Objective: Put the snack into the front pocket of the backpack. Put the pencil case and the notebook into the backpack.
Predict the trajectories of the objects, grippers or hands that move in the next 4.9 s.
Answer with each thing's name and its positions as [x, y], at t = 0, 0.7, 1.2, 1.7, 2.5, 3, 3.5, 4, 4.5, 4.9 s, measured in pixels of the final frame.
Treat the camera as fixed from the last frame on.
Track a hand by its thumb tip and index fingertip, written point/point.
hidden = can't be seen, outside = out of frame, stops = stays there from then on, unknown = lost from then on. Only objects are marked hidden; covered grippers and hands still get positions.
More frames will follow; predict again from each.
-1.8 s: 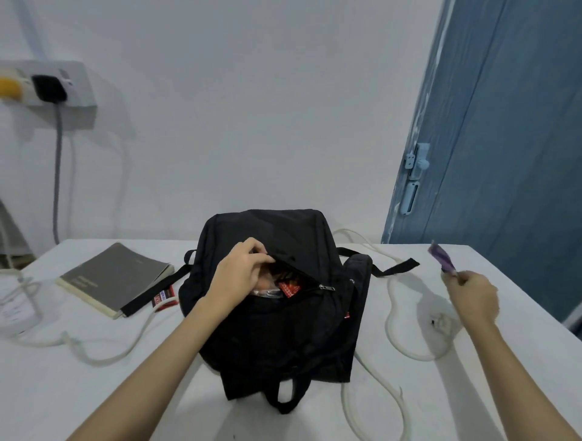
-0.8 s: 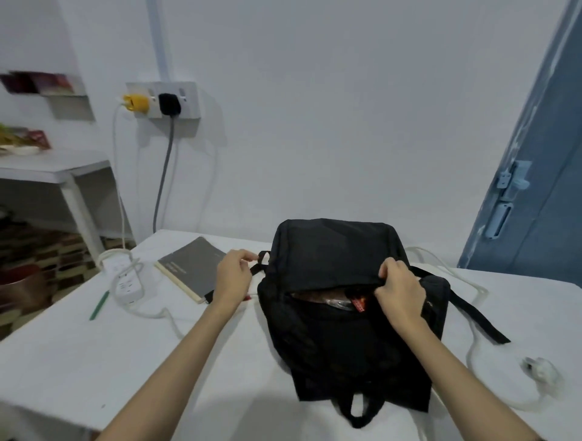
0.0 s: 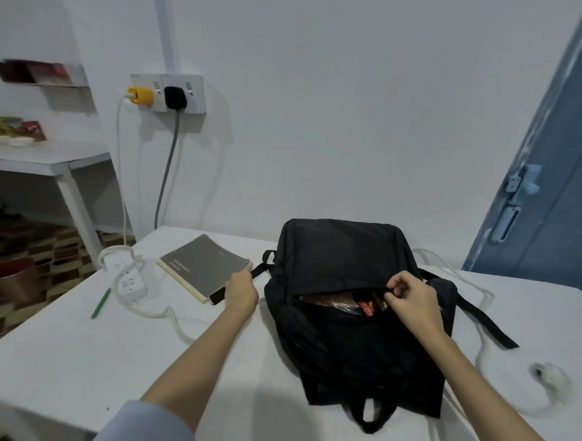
red snack packet: [298, 282] [345, 269] hidden hidden hidden hidden hidden hidden hidden hidden
left hand: [239, 287]/[243, 277] [348, 274]/[345, 270] [375, 297]/[378, 298] [405, 315]/[392, 314] [394, 302]/[391, 297] [284, 283]/[275, 275] [283, 299]/[274, 315] [313, 296]/[307, 272] [303, 260]/[309, 235] [306, 245]/[303, 220]
right hand: [389, 298]/[389, 292] [384, 285]/[389, 283] [392, 283]/[397, 278] [410, 322]/[416, 323] [404, 314]/[403, 307] [395, 311]/[398, 309] [375, 389]/[359, 350] [401, 229]/[401, 234] [365, 305]/[370, 251] [406, 214]/[394, 203]

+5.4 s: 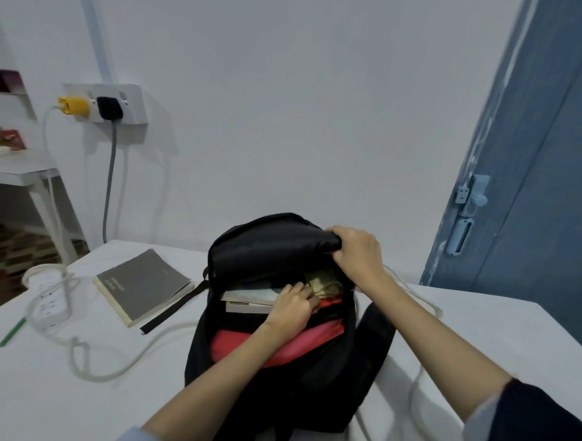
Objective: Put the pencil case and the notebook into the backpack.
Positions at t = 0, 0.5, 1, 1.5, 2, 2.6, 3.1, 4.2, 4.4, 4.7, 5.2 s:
black backpack: [286, 326] [285, 331] [293, 329] [292, 334] [274, 323] [274, 323] [274, 323] [274, 323] [274, 323] [274, 323] [276, 335]
orange box of colour pencils: [327, 301] [326, 286] [312, 310] [258, 354] [140, 400] [136, 337] [155, 325] [199, 386] [215, 399] [290, 373] [381, 325]
green pencil: [13, 332] [13, 332] [13, 332] [13, 332] [13, 332] [39, 311] [64, 291] [158, 370] [180, 383] [269, 351] hidden
left hand: [312, 322]/[311, 319] [314, 297]/[316, 288] [289, 318]/[298, 305] [219, 370]/[220, 345] [90, 379]/[93, 352] [18, 324]/[12, 323] [70, 288]/[73, 271] [160, 339]/[172, 306] [192, 341]/[201, 353] [251, 326]/[258, 320] [260, 292]/[260, 289]
right hand: [335, 243]/[324, 230] [338, 247]/[328, 235] [341, 282]/[328, 259] [322, 289]/[308, 281] [120, 374]/[127, 385] [135, 322]/[136, 327] [152, 311]/[154, 315] [199, 379]/[215, 353] [259, 359]/[236, 374] [299, 357]/[297, 359] [398, 354]/[395, 340]

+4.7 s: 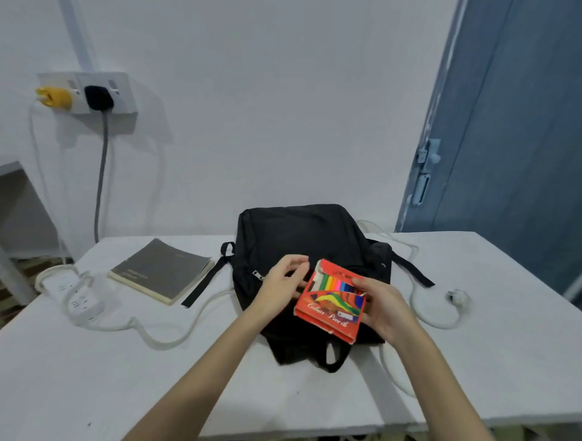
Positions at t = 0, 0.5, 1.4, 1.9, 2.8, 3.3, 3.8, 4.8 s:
black backpack: [307, 273] [312, 279] [316, 280] [315, 276] [321, 275] [321, 275] [321, 275] [313, 285]
orange box of colour pencils: [332, 301] [389, 256] [354, 267] [335, 250] hidden hidden hidden hidden
grey notebook: [161, 269] [161, 269] [161, 269] [161, 269] [161, 269] [166, 265] [208, 217] [336, 253]
left hand: [309, 265]/[312, 261] [298, 246]/[296, 244] [297, 214]/[294, 199] [291, 205]/[289, 191] [183, 255]/[161, 258] [176, 284]/[143, 284] [166, 191]/[161, 190] [277, 292]/[281, 243]
right hand: [348, 280]/[344, 283] [409, 267]/[404, 260] [353, 279]/[351, 269] [321, 252]/[327, 254] [290, 253]/[290, 219] [286, 255]/[288, 223] [287, 256]/[277, 233] [366, 235]/[364, 234]

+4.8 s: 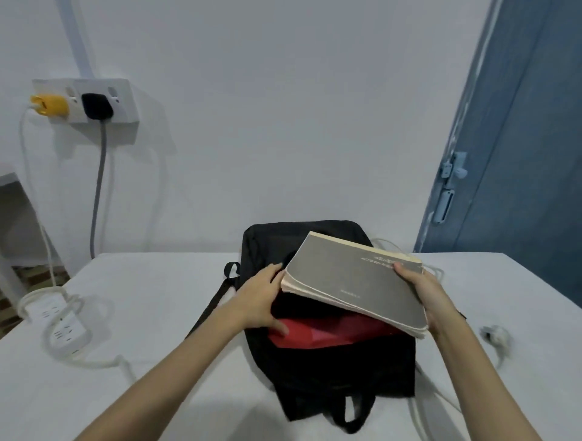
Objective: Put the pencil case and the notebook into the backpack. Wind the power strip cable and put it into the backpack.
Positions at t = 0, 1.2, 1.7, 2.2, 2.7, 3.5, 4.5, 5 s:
black backpack: [327, 316] [331, 311] [329, 310] [315, 304] stops
grey notebook: [355, 282] [298, 293] [284, 295] hidden hidden hidden hidden hidden
white power strip with cable: [57, 323] [57, 323] [57, 323] [57, 323] [57, 323] [80, 312] [237, 373] outside
left hand: [286, 327]/[291, 268] [281, 245]/[279, 235] [272, 283]/[271, 250] [270, 301]/[279, 299] [131, 306]/[141, 302] [81, 304]/[36, 304] [149, 352]/[142, 343] outside
right hand: [391, 263]/[388, 262] [309, 291]/[304, 287] [289, 305]/[282, 314] [368, 313]/[410, 311] [247, 305]/[253, 290] [101, 302]/[126, 298] [267, 318]/[297, 379] [304, 347]/[286, 385]

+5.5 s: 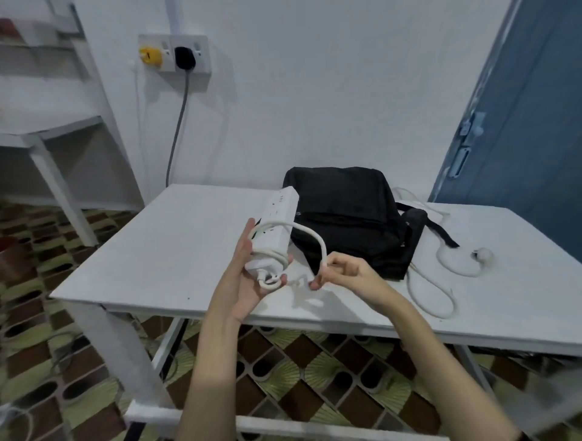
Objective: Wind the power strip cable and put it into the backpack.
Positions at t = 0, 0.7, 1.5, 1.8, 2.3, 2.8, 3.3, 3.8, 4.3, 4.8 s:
white power strip with cable: [274, 235] [228, 241] [249, 292] [255, 280] [245, 241] [257, 243] [273, 243] [313, 293] [280, 273] [250, 240]
left hand: [257, 235]/[264, 221] [216, 243]/[241, 247] [223, 285]/[241, 283] [245, 271]/[266, 254] [222, 242]/[233, 233] [246, 245]/[261, 255] [257, 249]/[276, 260] [285, 284]/[311, 297] [272, 264]/[281, 255] [232, 239]/[244, 235]
right hand: [318, 270]/[319, 278] [275, 298]/[309, 315] [263, 249]/[293, 247] [261, 243]/[272, 245] [292, 263]/[292, 280] [306, 267]/[321, 291] [340, 278]/[370, 299] [339, 278]/[362, 276] [302, 240]/[338, 265] [310, 269]/[307, 277]

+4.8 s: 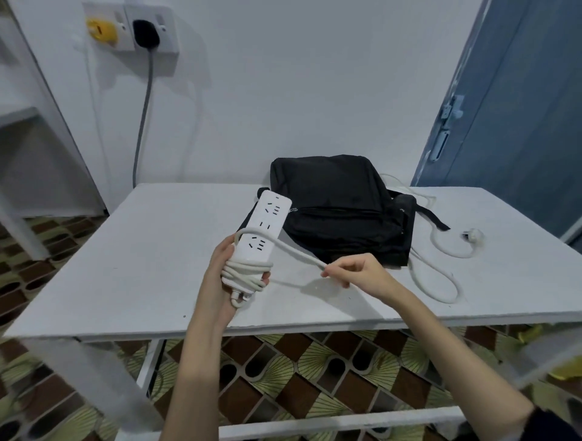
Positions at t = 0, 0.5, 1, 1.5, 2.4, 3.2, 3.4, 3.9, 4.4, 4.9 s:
white power strip with cable: [258, 244] [295, 241] [323, 305] [308, 273] [287, 243] [336, 303] [327, 295] [299, 253] [289, 246] [277, 248]
left hand: [236, 244]/[247, 238] [273, 242]/[290, 255] [302, 289]/[316, 289] [294, 262]/[306, 255] [264, 239]/[284, 251] [323, 289]/[329, 301] [322, 275]/[327, 273] [278, 249]/[294, 246] [270, 251]/[296, 259] [266, 254]/[282, 261]
right hand: [325, 269]/[322, 277] [364, 269]/[400, 290] [329, 273]/[353, 273] [316, 250]/[351, 270] [356, 269]/[373, 290] [336, 254]/[355, 270] [320, 256]/[335, 272] [367, 254]/[379, 269] [311, 289]/[306, 253] [320, 294]/[314, 272]

